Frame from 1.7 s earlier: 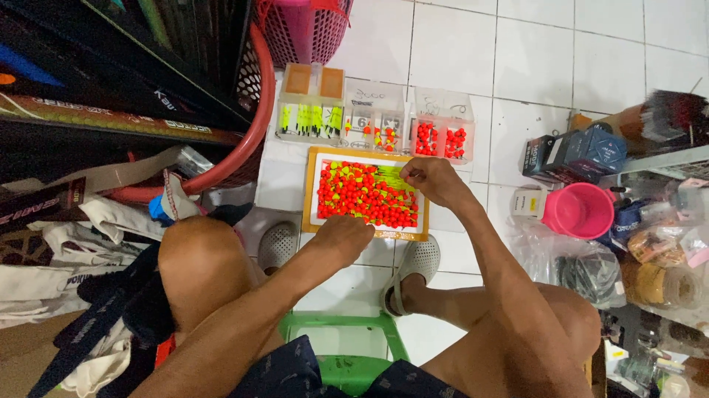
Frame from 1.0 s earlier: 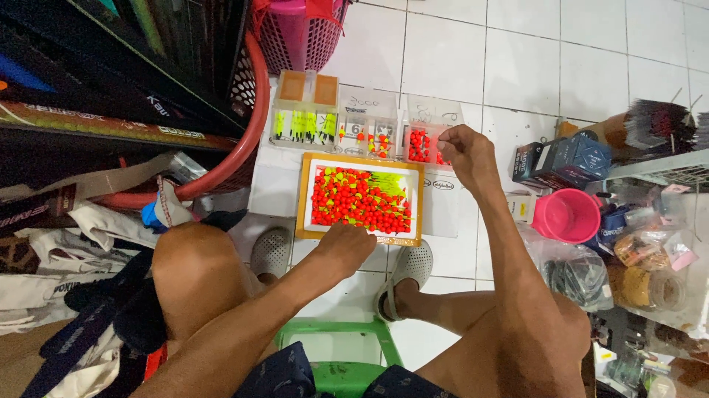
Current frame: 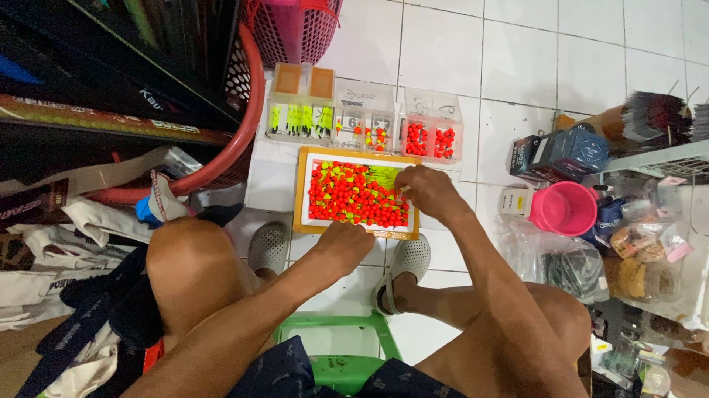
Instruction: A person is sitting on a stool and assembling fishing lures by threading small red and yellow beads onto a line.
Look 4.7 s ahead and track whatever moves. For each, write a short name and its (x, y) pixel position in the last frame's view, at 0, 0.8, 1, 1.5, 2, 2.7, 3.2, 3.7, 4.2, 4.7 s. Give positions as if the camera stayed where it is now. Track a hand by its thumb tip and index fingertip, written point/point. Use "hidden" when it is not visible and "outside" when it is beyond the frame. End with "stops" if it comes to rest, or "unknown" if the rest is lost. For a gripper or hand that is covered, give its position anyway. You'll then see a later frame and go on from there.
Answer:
small yellow and red fishing float: hidden hidden (411, 156) (404, 161) (382, 186) (375, 177) (395, 144) (405, 142) hidden hidden
left hand: (348, 252)/(360, 251) (348, 253)/(359, 252) (348, 253)/(360, 251) (377, 201)/(384, 190) (385, 192)/(378, 190) (373, 183)/(370, 178) (394, 206)/(396, 200) (404, 227)/(408, 225) (418, 270)/(421, 272) (416, 266)/(417, 268)
right hand: (407, 193)/(396, 190) (409, 168)/(405, 164) (417, 152)/(407, 148) (409, 155)/(400, 153) (384, 181)/(385, 186) (378, 179)/(378, 176) (401, 141)/(397, 137) (406, 133)/(404, 120) (410, 183)/(401, 180) (405, 198)/(398, 190)

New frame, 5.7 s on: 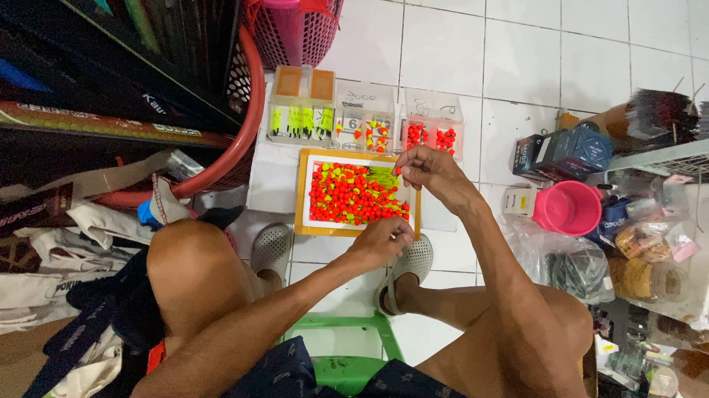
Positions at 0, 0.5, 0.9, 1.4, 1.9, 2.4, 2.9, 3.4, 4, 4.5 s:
small red fishing float: (398, 171) (392, 178) (385, 176) (382, 169) (442, 150) (459, 143) hidden hidden hidden hidden
left hand: (407, 235)/(411, 235) (384, 184)/(390, 186) (377, 178)/(386, 186) (374, 173)/(384, 179) (397, 203)/(404, 208) (401, 213)/(409, 218) (418, 259)/(421, 263) (417, 265)/(419, 270) (400, 236)/(406, 233) (382, 184)/(389, 184)
right hand: (403, 172)/(397, 165) (394, 182)/(391, 170) (384, 185)/(383, 175) (392, 176)/(387, 167) (440, 152)/(439, 144) (460, 146)/(458, 133) (412, 202)/(402, 197) (406, 200)/(400, 198) (403, 206)/(397, 203) (402, 189)/(399, 187)

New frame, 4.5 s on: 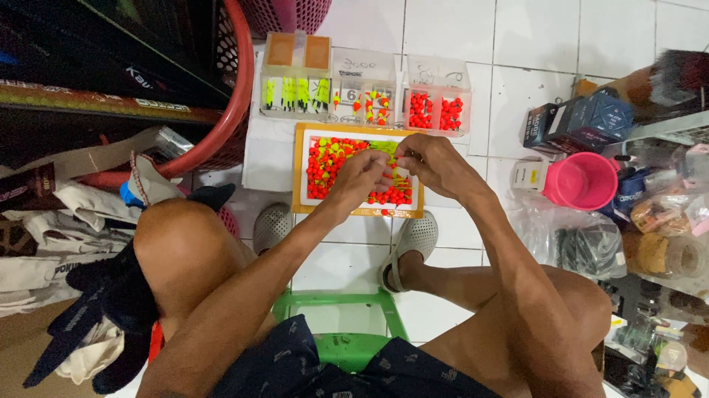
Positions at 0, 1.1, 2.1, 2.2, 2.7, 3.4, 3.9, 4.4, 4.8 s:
left hand: (381, 158)/(388, 158) (354, 145)/(368, 134) (330, 109)/(336, 119) (332, 106)/(340, 114) (366, 136)/(380, 135) (379, 147)/(390, 143) (381, 143)/(389, 151) (371, 143)/(383, 131) (370, 142)/(382, 134)
right hand: (403, 163)/(400, 161) (410, 135)/(404, 132) (434, 123)/(437, 134) (433, 124)/(433, 130) (397, 125)/(393, 121) (388, 143)/(385, 141) (433, 105)/(430, 113) (442, 119)/(435, 100) (447, 111)/(444, 86)

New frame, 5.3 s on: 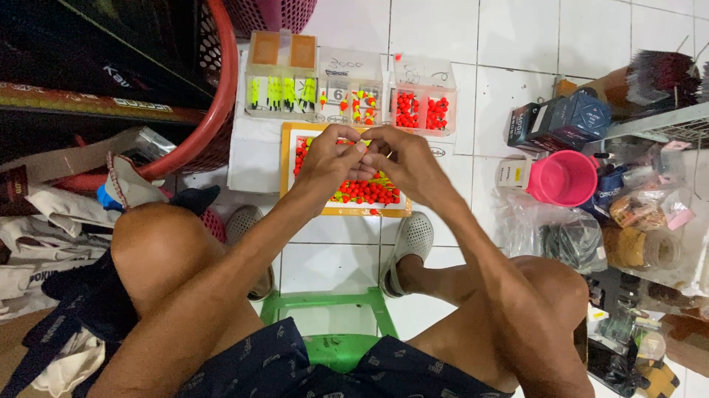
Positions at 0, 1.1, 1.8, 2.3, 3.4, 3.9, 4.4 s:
left hand: (360, 144)/(361, 138) (379, 174)/(384, 167) (392, 209)/(393, 215) (395, 215)/(397, 219) (400, 240)/(399, 243) (354, 293)/(362, 301) (348, 300)/(351, 306)
right hand: (368, 159)/(361, 138) (435, 104)/(430, 96) (427, 61)/(428, 57) (402, 61)/(408, 58) (430, 78)/(421, 86) (436, 120)/(435, 119) (427, 171)/(428, 163)

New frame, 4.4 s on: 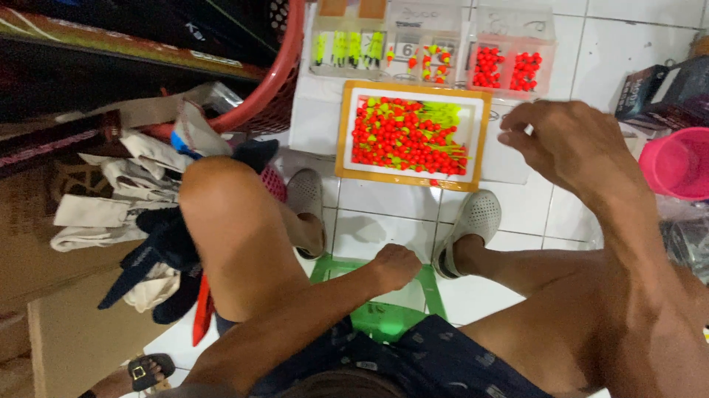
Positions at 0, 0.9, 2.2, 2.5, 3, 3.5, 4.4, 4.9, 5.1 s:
thin yellow float stem: hidden hidden hidden hidden hidden hidden (434, 122) (431, 112) (429, 108)
left hand: (397, 271)/(400, 277) (426, 136)/(435, 135) (370, 118)/(365, 129) (369, 110)/(358, 121) (393, 116)/(385, 121) (404, 117)/(404, 127) (426, 113)/(439, 116) (429, 117)/(435, 129) (431, 119)/(435, 131)
right hand: (507, 137)/(509, 128) (592, 150)/(594, 141) (465, 154)/(470, 148) (443, 147)/(444, 131) (444, 139)/(444, 133) (451, 130)/(443, 124) (446, 126)/(435, 119) (448, 122)/(433, 118) (443, 118)/(438, 122)

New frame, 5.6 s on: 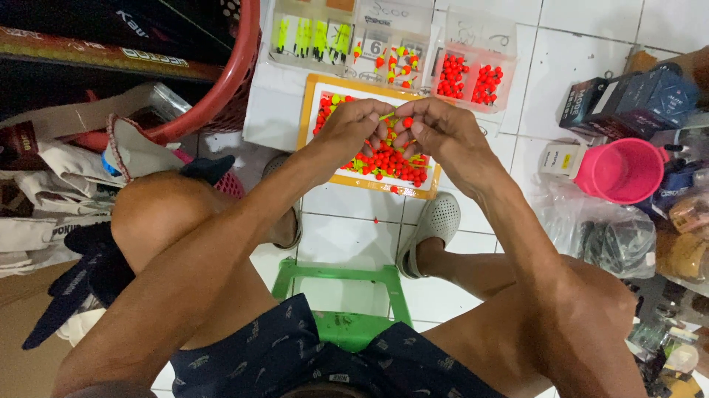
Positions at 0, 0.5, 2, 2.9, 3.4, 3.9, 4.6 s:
small red fishing float: (408, 123) (403, 124) (468, 85) hidden hidden hidden hidden
thin yellow float stem: (387, 115) (382, 123) hidden (352, 16) hidden hidden hidden
left hand: (374, 116)/(392, 116) (382, 102)/(396, 117) (364, 108)/(382, 93) (414, 211)/(409, 218) (305, 102)/(307, 108) (298, 121)/(305, 85) (312, 139)/(325, 114)
right hand: (414, 125)/(398, 114) (409, 128)/(395, 112) (468, 96)/(469, 79) (349, 18)/(348, 20) (325, 200)/(320, 209) (336, 214)/(338, 215) (352, 246)/(349, 243)

